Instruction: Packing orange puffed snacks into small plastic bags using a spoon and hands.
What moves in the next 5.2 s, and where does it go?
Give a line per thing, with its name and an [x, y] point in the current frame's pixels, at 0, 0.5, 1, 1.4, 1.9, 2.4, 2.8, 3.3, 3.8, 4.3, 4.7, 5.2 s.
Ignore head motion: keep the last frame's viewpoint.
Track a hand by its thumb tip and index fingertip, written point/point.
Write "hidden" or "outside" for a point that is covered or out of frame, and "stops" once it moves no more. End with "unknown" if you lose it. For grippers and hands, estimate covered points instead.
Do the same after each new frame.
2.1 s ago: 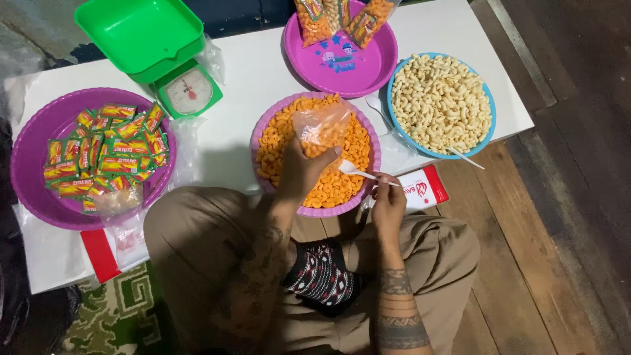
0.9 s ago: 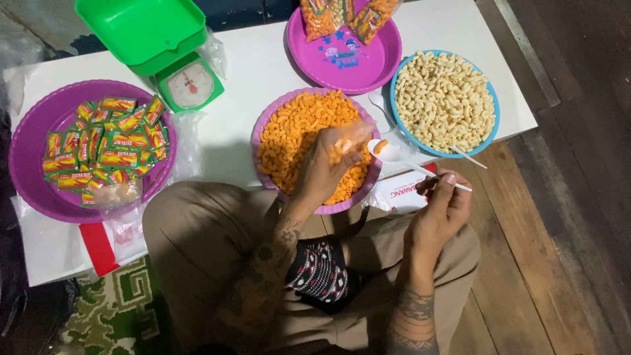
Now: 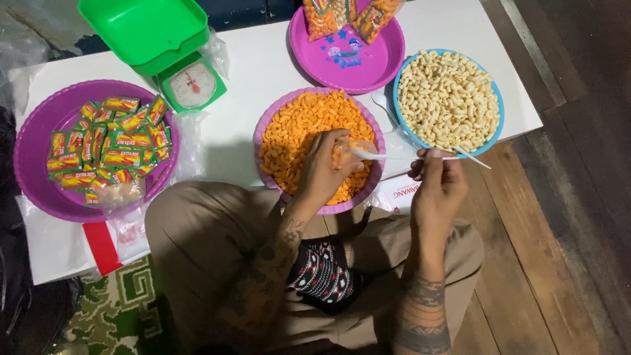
clear plastic bag of orange snacks: [347, 152] [346, 145] [336, 131] [333, 139] [342, 145] [338, 152] [342, 152] [343, 153] [352, 156] [340, 153] [348, 161] [355, 169]
white plastic spoon: [399, 157] [421, 152] [385, 181] [381, 179] [414, 165] [396, 153] [392, 155] [399, 151] [406, 165] [373, 169] hidden hidden
left hand: [360, 166]/[348, 134] [359, 157]/[343, 135] [329, 131]/[332, 126] [340, 140]/[346, 128] [357, 157]/[348, 136] [360, 160]/[349, 131] [358, 161]/[353, 138] [367, 161]/[358, 140] [349, 145]/[355, 141] [340, 130]/[345, 133] [346, 129]/[362, 163] [364, 145]/[368, 146]
right hand: [437, 151]/[425, 155] [463, 160]/[447, 159] [415, 175]/[403, 178] [409, 175]/[400, 176] [457, 163]/[443, 169] [434, 148]/[420, 154] [424, 145]/[410, 153] [446, 142]/[428, 148] [435, 163]/[422, 166] [382, 168]/[408, 163] [362, 159]/[369, 149] [377, 149]/[372, 152]

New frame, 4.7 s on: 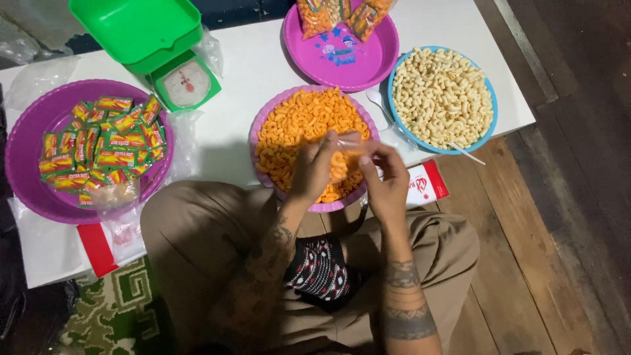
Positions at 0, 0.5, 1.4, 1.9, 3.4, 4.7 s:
clear plastic bag of orange snacks: [342, 160] [349, 167] [342, 156] [345, 160] [346, 158] [332, 133]
left hand: [340, 127]/[356, 161] [358, 144]/[362, 145] [335, 139]/[336, 157] [342, 142]/[344, 151] [339, 147]/[341, 149] [348, 151]/[339, 133]
right hand: [356, 157]/[364, 147] [371, 147]/[366, 150] [392, 143]/[376, 137] [358, 147]/[357, 152] [390, 152]/[387, 153] [386, 174]/[377, 172]

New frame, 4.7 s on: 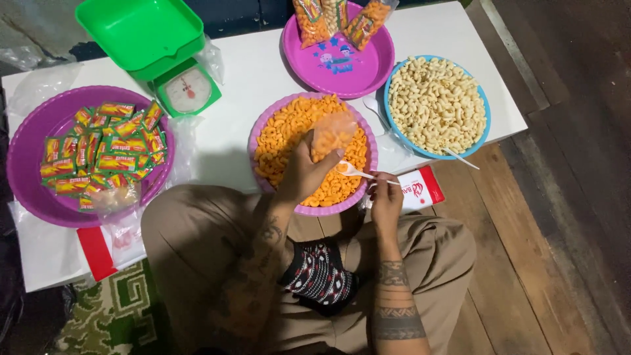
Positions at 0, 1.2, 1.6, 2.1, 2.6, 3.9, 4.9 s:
clear plastic bag of orange snacks: [332, 136] [339, 154] [340, 156] [325, 127] [317, 126] [343, 147] [345, 156]
white plastic spoon: [366, 175] [391, 162] [392, 150] [387, 159] [369, 168] [414, 146] hidden
left hand: [348, 153]/[339, 136] [343, 169]/[339, 139] [344, 170]/[340, 140] [340, 140]/[320, 123] [337, 132]/[311, 120] [358, 166]/[338, 135] [364, 157]/[356, 144]
right hand: [384, 177]/[376, 175] [419, 156]/[410, 161] [418, 134]/[408, 144] [406, 154]/[397, 163] [382, 167]/[376, 168] [442, 155]/[433, 151] [365, 142]/[361, 149]

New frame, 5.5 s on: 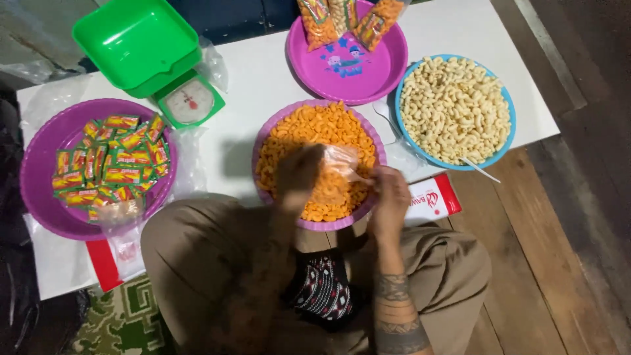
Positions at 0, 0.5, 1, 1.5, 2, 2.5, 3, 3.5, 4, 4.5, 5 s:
clear plastic bag of orange snacks: [335, 177] [358, 193] [367, 166] [352, 102] outside [150, 11] [164, 23] [157, 29] [154, 28] [155, 28] [160, 28]
left hand: [320, 148]/[322, 161] [325, 148]/[348, 153] [361, 206]/[353, 160] [347, 142]/[322, 99] [202, 33]/outside [159, 50]/[120, 23] [171, 60]/[131, 32] [170, 54]/[119, 33] [158, 52]/[106, 35] [171, 61]/[118, 30] [184, 61]/[136, 31]
right hand: [382, 169]/[374, 170] [393, 178]/[386, 178] [361, 185]/[402, 148] [342, 126]/[358, 97] [193, 20]/outside [137, 40]/[157, 13] [156, 56]/[176, 16] [240, 25]/[258, 15] [262, 26]/[263, 23] [258, 24]/[243, 35] [253, 25]/[233, 35]

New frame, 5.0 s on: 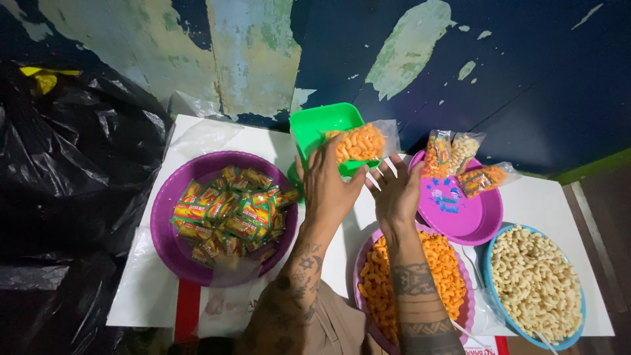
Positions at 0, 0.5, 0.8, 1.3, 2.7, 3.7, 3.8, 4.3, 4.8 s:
clear plastic bag of orange snacks: [361, 142] [361, 144] [361, 143] [373, 131] [426, 267] [442, 288] [443, 290] [434, 265] [436, 267]
white plastic spoon: [466, 333] [466, 333] [466, 333] hidden [438, 314] [528, 336] [511, 329] [474, 327] [454, 323]
left hand: [365, 170]/[340, 136] [364, 169]/[340, 137] [350, 154]/[334, 140] [368, 164]/[357, 151] [460, 300]/[422, 266] [442, 307]/[431, 278] [445, 311]/[434, 279] [450, 288]/[425, 262] [456, 290]/[427, 265]
right hand: [426, 165]/[391, 156] [393, 161]/[398, 153] [384, 161]/[393, 154] [412, 124]/[418, 125] [452, 338]/[462, 320] outside outside/[548, 352] outside/[500, 348] [486, 346]/[476, 337]

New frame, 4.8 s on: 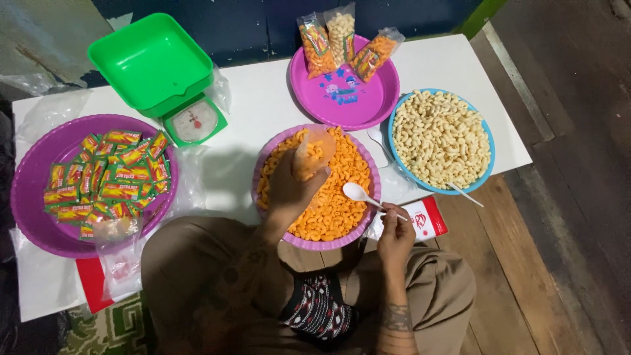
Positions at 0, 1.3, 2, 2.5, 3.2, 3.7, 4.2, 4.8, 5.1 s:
clear plastic bag of orange snacks: [313, 154] [325, 164] [326, 163] [334, 169] [343, 188] [338, 185] [336, 203] [327, 204] [334, 205]
white plastic spoon: [374, 202] [390, 197] [406, 188] [366, 201] [369, 201] [371, 201] hidden hidden hidden
left hand: [331, 167]/[308, 156] [331, 186]/[319, 167] [335, 182]/[318, 161] [348, 191]/[331, 168] [356, 202]/[341, 163] [330, 167]/[340, 157] [333, 168]/[322, 186] [320, 158]/[317, 183] [332, 165]/[322, 190]
right hand: [395, 209]/[385, 204] [419, 205]/[408, 198] [428, 195]/[419, 189] [372, 203]/[401, 194] [385, 170]/[349, 171] [339, 203]/[342, 181] [352, 181]/[346, 175] [341, 177]/[336, 182] [349, 170]/[342, 177]

